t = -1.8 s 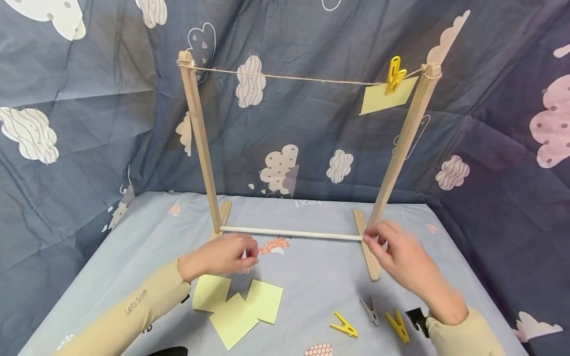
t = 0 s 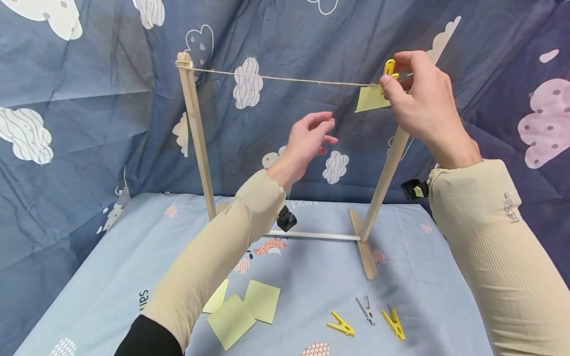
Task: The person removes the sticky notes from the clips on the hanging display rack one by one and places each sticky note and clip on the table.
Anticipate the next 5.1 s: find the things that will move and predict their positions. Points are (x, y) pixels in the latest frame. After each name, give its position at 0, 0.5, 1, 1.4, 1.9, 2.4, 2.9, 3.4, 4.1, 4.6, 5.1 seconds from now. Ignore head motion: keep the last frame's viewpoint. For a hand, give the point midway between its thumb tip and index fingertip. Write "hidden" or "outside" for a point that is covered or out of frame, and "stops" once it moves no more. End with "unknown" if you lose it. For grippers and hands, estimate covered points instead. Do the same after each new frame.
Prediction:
yellow sticky note: (377, 97) (377, 97) (374, 100) (376, 102) (373, 103) (373, 106) (369, 109) (363, 112) (344, 121) (319, 132) (276, 154)
yellow plastic clothespin: (388, 76) (390, 77) (390, 78) (391, 79) (390, 79) (391, 79) (395, 70) (399, 67) (407, 75) (409, 93) (417, 113)
left hand: (342, 119) (366, 109) (374, 112) (375, 113) (369, 113) (366, 115) (361, 117) (353, 120) (333, 122) (309, 128) (271, 145)
right hand: (398, 68) (399, 66) (400, 67) (400, 71) (400, 72) (403, 67) (410, 57) (413, 53) (424, 63) (427, 82) (436, 103)

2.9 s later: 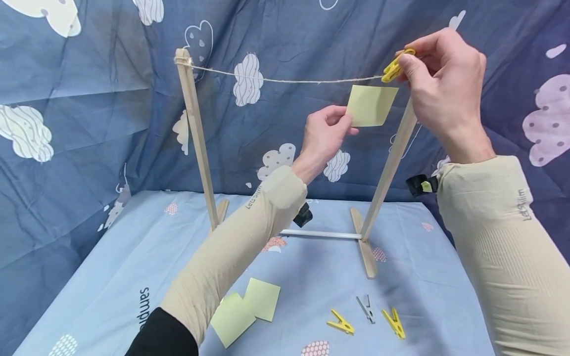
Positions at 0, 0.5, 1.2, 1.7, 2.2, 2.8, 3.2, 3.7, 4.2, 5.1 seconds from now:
yellow sticky note: (371, 106) (364, 109) (344, 118) (319, 129) (276, 152) (257, 181) (250, 211) (246, 243) (241, 262) (241, 265)
yellow plastic clothespin: (397, 66) (401, 63) (409, 72) (411, 90) (418, 110) (411, 165) (389, 202) (359, 246) (342, 276) (337, 280)
left hand: (362, 114) (354, 118) (334, 120) (310, 126) (270, 143) (251, 175) (249, 202) (250, 232) (251, 248) (248, 254)
right hand: (413, 52) (416, 49) (427, 59) (430, 78) (438, 99) (427, 159) (402, 198) (365, 243) (343, 270) (340, 283)

